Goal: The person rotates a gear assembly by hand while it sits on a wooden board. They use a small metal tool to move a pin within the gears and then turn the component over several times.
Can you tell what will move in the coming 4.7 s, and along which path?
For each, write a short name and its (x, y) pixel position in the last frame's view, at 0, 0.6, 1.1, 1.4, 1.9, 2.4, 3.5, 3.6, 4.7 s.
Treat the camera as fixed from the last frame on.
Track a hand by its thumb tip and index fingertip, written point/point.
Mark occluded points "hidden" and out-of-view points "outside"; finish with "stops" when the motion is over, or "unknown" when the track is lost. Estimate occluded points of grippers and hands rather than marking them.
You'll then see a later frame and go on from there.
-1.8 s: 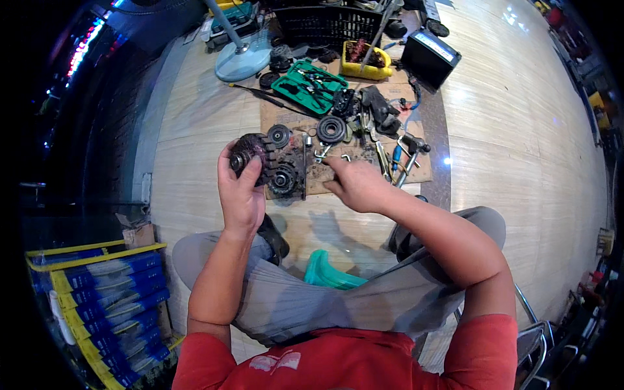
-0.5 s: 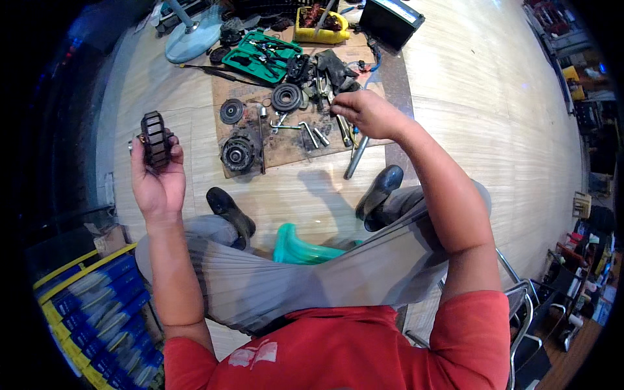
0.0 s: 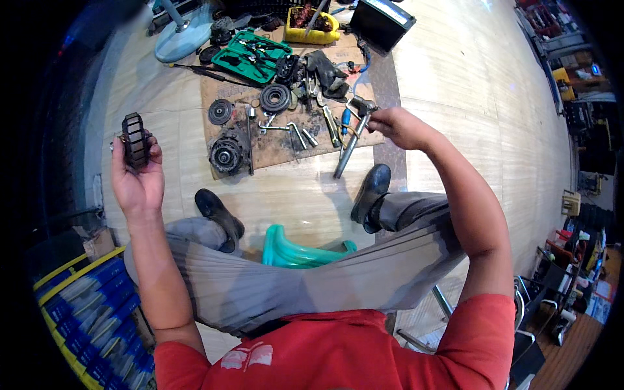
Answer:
dark slotted motor rotor with copper windings: (135, 140) (157, 137) (237, 158) (237, 156) (182, 137) (202, 140) (121, 147) (121, 148) (181, 146)
left hand: (115, 144)/(131, 129) (137, 137)/(153, 118) (243, 175)/(234, 124) (253, 172)/(234, 124) (176, 129)/(179, 121) (196, 144)/(190, 116) (105, 150)/(125, 123) (104, 150)/(124, 124) (164, 148)/(176, 122)
right hand: (368, 123)/(371, 127) (382, 129)/(377, 102) (264, 154)/(255, 140) (277, 140)/(273, 136) (281, 153)/(293, 150) (259, 165)/(253, 130) (328, 109)/(334, 118) (331, 110)/(338, 117) (320, 154)/(322, 105)

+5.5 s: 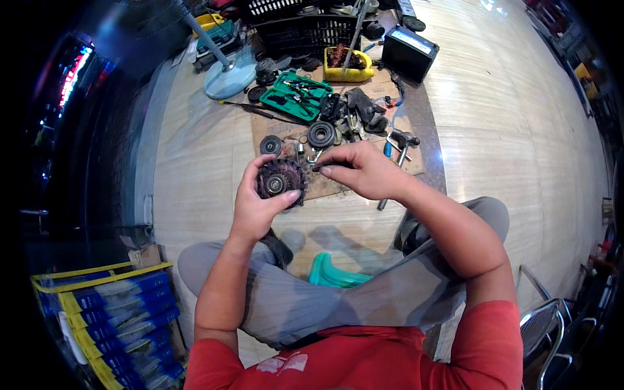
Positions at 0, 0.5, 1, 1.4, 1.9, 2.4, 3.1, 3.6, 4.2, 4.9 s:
dark slotted motor rotor with copper windings: (281, 181) (233, 164) (271, 176) (276, 179) (232, 166) (221, 164) (246, 166) (298, 188) (259, 168) (222, 166)
left hand: (293, 193)/(275, 157) (226, 160)/(228, 151) (265, 177)/(256, 150) (272, 180)/(264, 154) (214, 163)/(229, 150) (201, 162)/(216, 151) (234, 167)/(239, 144) (307, 200)/(292, 161) (261, 162)/(254, 154) (201, 164)/(218, 147)
right hand: (323, 174)/(317, 170) (327, 174)/(337, 173) (305, 192)/(299, 167) (303, 175)/(301, 188) (331, 157)/(327, 163) (369, 148)/(369, 147) (399, 160)/(399, 139) (324, 189)/(311, 175) (331, 195)/(336, 193) (366, 146)/(372, 146)

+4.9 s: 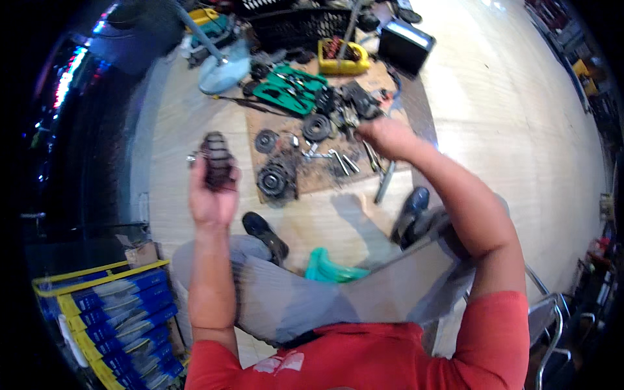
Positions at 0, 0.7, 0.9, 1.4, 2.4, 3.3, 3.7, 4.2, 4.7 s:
dark slotted motor rotor with copper windings: (215, 161) (269, 172) (290, 181) (293, 184) (265, 169) (227, 160) (207, 154) (246, 160) (300, 182)
left hand: (194, 159)/(212, 142) (262, 172)/(262, 143) (292, 189)/(283, 154) (308, 197)/(290, 159) (262, 171)/(251, 144) (207, 160)/(223, 146) (189, 154)/(206, 141) (226, 159)/(237, 148) (304, 194)/(294, 154)
right hand: (362, 139)/(368, 138) (381, 179)/(365, 133) (318, 199)/(301, 156) (326, 172)/(320, 167) (327, 186)/(318, 152) (364, 137)/(365, 143) (410, 128)/(412, 131) (436, 150)/(433, 143) (324, 186)/(312, 164)

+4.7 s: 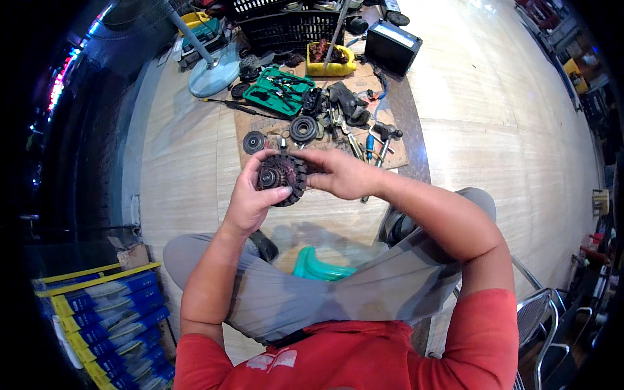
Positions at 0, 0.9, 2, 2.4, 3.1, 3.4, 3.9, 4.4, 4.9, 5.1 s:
dark slotted motor rotor with copper windings: (282, 178) (238, 156) (272, 171) (241, 161) (251, 163) (283, 171) (218, 154) (203, 151) (232, 157) (253, 160)
left hand: (285, 190)/(276, 152) (231, 155)/(235, 139) (288, 183)/(265, 149) (247, 153)/(234, 145) (244, 163)/(246, 141) (285, 174)/(274, 146) (201, 154)/(215, 140) (186, 150)/(200, 138) (218, 153)/(226, 141) (245, 162)/(246, 142)
right hand: (306, 182)/(294, 162) (330, 157)/(332, 150) (312, 162)/(310, 158) (315, 172)/(330, 170) (325, 166)/(323, 153) (307, 172)/(301, 176) (374, 135)/(376, 136) (441, 127)/(445, 129) (430, 151)/(434, 125) (377, 144)/(379, 110)

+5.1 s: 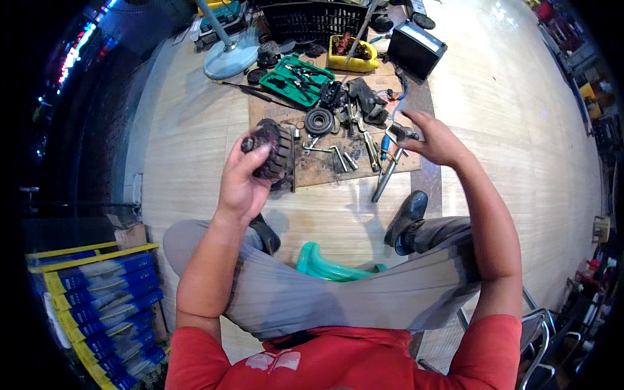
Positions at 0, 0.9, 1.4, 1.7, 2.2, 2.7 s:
dark slotted motor rotor with copper windings: (270, 150) (287, 159) (267, 144) (283, 156) (284, 158) (243, 140)
left hand: (262, 152)/(264, 130) (299, 165)/(283, 137) (242, 140)/(263, 124) (275, 160)/(275, 126) (269, 156)/(280, 129) (216, 137)/(243, 123)
right hand: (399, 146)/(404, 111) (343, 185)/(346, 182) (360, 140)/(365, 136) (356, 146)/(357, 135) (330, 148)/(329, 152) (387, 131)/(391, 137)

